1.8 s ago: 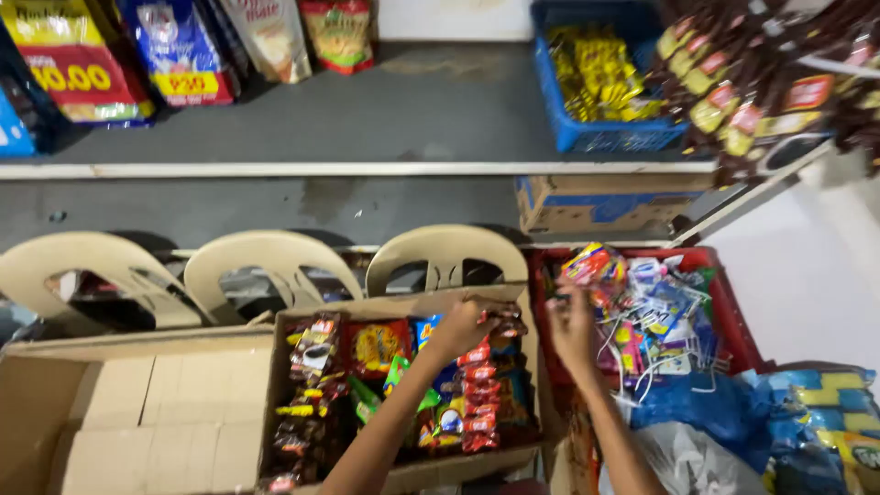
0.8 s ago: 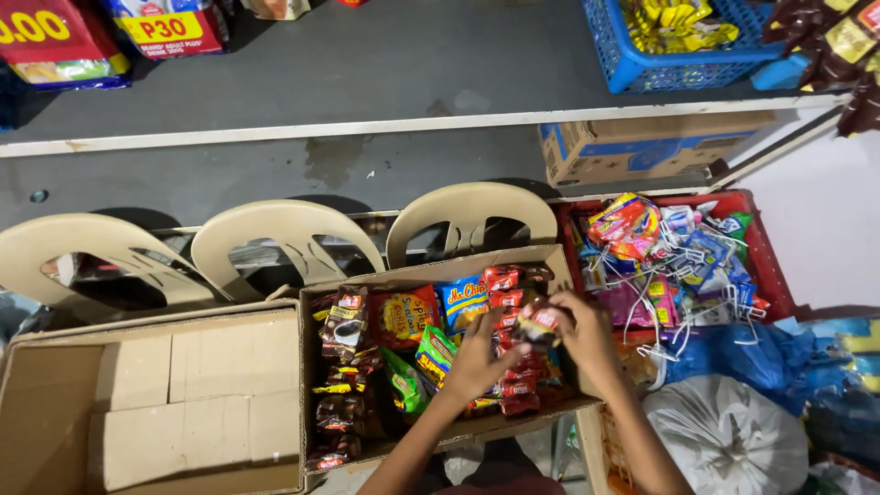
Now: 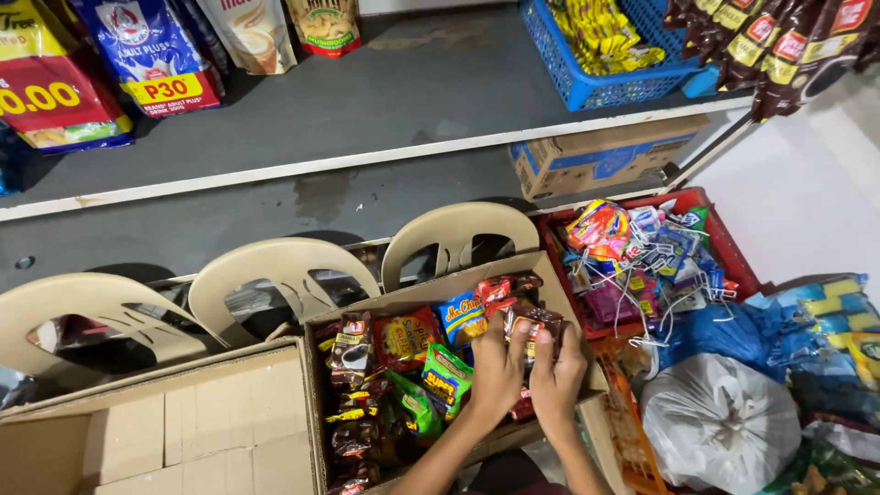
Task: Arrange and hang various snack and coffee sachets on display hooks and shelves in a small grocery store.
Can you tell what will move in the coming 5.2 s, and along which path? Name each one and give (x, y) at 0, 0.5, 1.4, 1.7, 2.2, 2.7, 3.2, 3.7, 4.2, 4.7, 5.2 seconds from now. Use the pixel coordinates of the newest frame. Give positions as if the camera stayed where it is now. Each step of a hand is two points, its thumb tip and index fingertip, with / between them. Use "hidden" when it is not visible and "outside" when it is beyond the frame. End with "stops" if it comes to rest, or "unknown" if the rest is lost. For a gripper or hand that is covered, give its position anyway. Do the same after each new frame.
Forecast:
small brown coffee sachet bundle: (532, 334) (577, 324) (537, 242) (553, 228) (584, 185) (638, 41) (609, 31) (595, 51) stops
left hand: (525, 320)/(521, 321) (558, 306)/(555, 304) (532, 268)/(524, 255) (552, 252)/(537, 232) (583, 222)/(564, 195) (575, 189)/(568, 175) (541, 222)/(541, 215) (496, 256)/(498, 246) (449, 302)/(452, 302) (490, 357)/(490, 355) (495, 388)/(497, 384)
right hand: (544, 328)/(542, 321) (592, 310)/(583, 300) (544, 276)/(545, 251) (553, 264)/(556, 247) (590, 214)/(585, 211) (640, 69)/(668, 53) (614, 39)/(627, 52) (611, 53)/(620, 50) (616, 64)/(616, 63) (529, 304)/(527, 281) (523, 295)/(526, 286)

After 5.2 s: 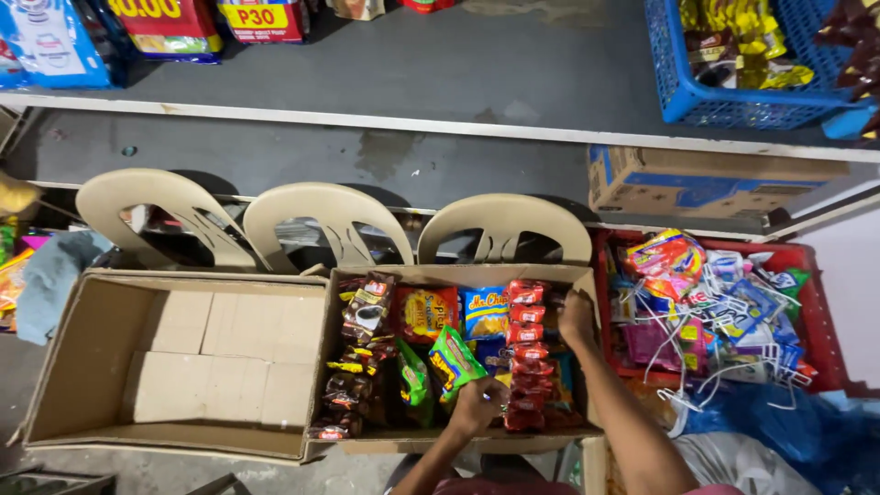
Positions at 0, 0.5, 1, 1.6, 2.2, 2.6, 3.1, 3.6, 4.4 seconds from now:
small brown coffee sachet bundle: (557, 305) (568, 334) (611, 370) (611, 350) (715, 119) (759, 67) (744, 67) hidden hidden
left hand: (501, 394)/(505, 391) (542, 359)/(516, 309) (603, 390)/(591, 359) (601, 354)/(598, 330) (613, 233)/(605, 199) (588, 235)/(590, 219) (540, 273)/(538, 269) (455, 321)/(455, 315) (331, 319)/(327, 310)
right hand: (561, 306)/(567, 297) (594, 328)/(598, 327) (684, 368)/(651, 350) (636, 328)/(638, 320) (716, 151)/(707, 153) (780, 75)/(788, 73) (760, 97)/(779, 89) (716, 141)/(711, 144) (373, 297)/(359, 294)

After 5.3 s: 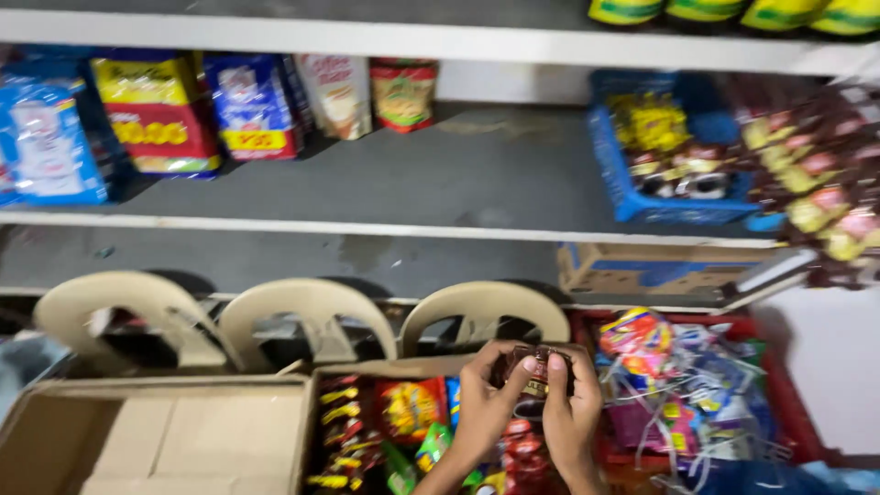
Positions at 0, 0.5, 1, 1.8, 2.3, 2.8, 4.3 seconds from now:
brown Great Taste Granules coffee pouch: (533, 381) (650, 346) (690, 358) outside outside outside hidden
left hand: (532, 364)/(530, 356) (651, 325)/(656, 317) (706, 325)/(709, 327) outside outside outside (514, 327)/(513, 300)
right hand: (554, 357)/(546, 355) (701, 330)/(693, 314) (752, 348)/(742, 341) outside outside outside (635, 348)/(632, 344)

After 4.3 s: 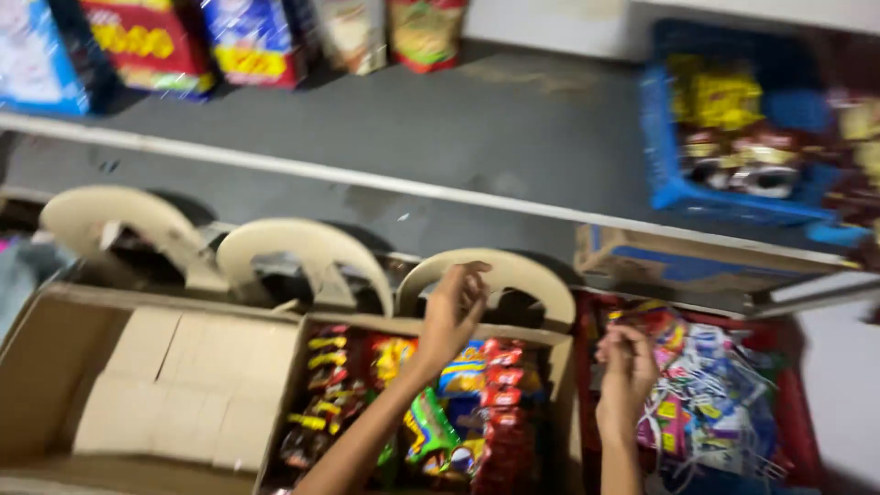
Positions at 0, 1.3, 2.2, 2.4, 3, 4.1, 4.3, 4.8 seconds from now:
brown Great Taste Granules coffee pouch: hidden hidden (406, 345) (460, 337) (605, 390) outside outside outside
left hand: (483, 298)/(485, 269) (296, 349)/(300, 343) (398, 321)/(401, 320) (459, 326)/(455, 316) (604, 362)/(610, 336) outside outside outside
right hand: (615, 334)/(613, 330) (282, 469)/(288, 428) (411, 327)/(414, 326) (478, 321)/(474, 326) (627, 385)/(637, 383) outside outside outside

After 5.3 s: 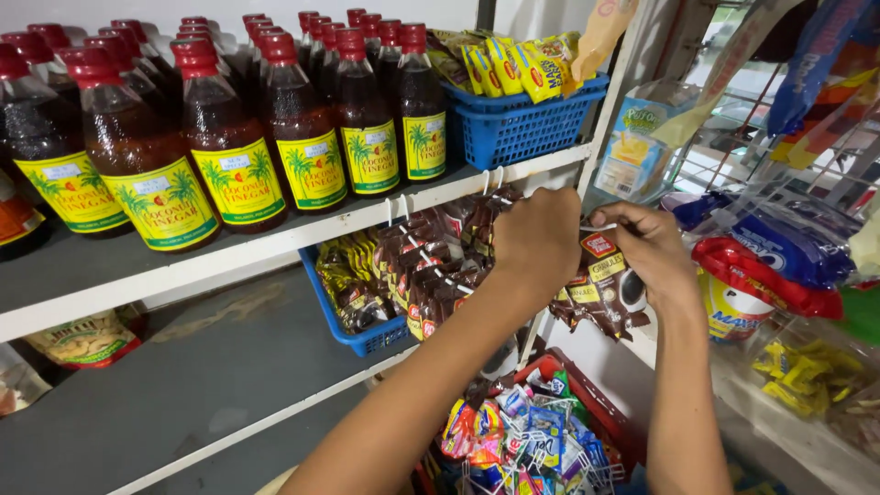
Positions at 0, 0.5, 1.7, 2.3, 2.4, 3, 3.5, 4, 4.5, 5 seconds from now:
brown Great Taste Granules coffee pouch: (609, 272) (640, 275) stops
brown Great Taste Granules coffee pouch: hidden hidden hidden outside outside outside outside outside outside (560, 449)
left hand: (562, 232)/(562, 220) (599, 288)/(597, 259) outside outside outside outside outside outside outside (533, 415)/(523, 403)
right hand: (604, 231)/(593, 224) (685, 287)/(682, 286) outside outside outside outside outside outside outside (576, 372)/(560, 378)

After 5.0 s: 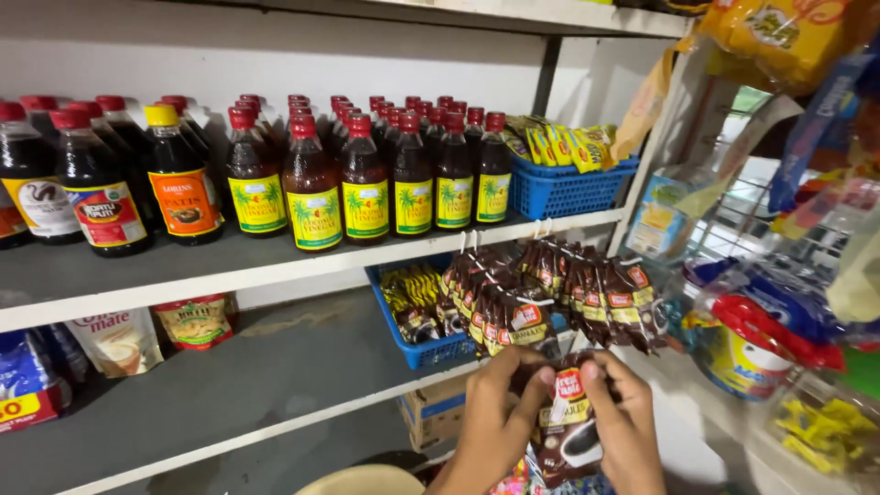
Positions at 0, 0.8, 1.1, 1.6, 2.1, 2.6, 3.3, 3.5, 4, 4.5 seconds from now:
brown Great Taste Granules coffee pouch: (569, 417) (562, 357) stops
left hand: (550, 371)/(544, 368) (539, 310)/(526, 311) (542, 341)/(520, 308) (554, 399)/(538, 341) (544, 407)/(538, 354) (538, 426)/(538, 383) outside outside outside outside
right hand: (586, 365)/(573, 372) (565, 304)/(561, 307) (561, 310)/(557, 307) (566, 358)/(584, 325) (554, 364)/(575, 327) (564, 402)/(570, 373) outside outside outside outside

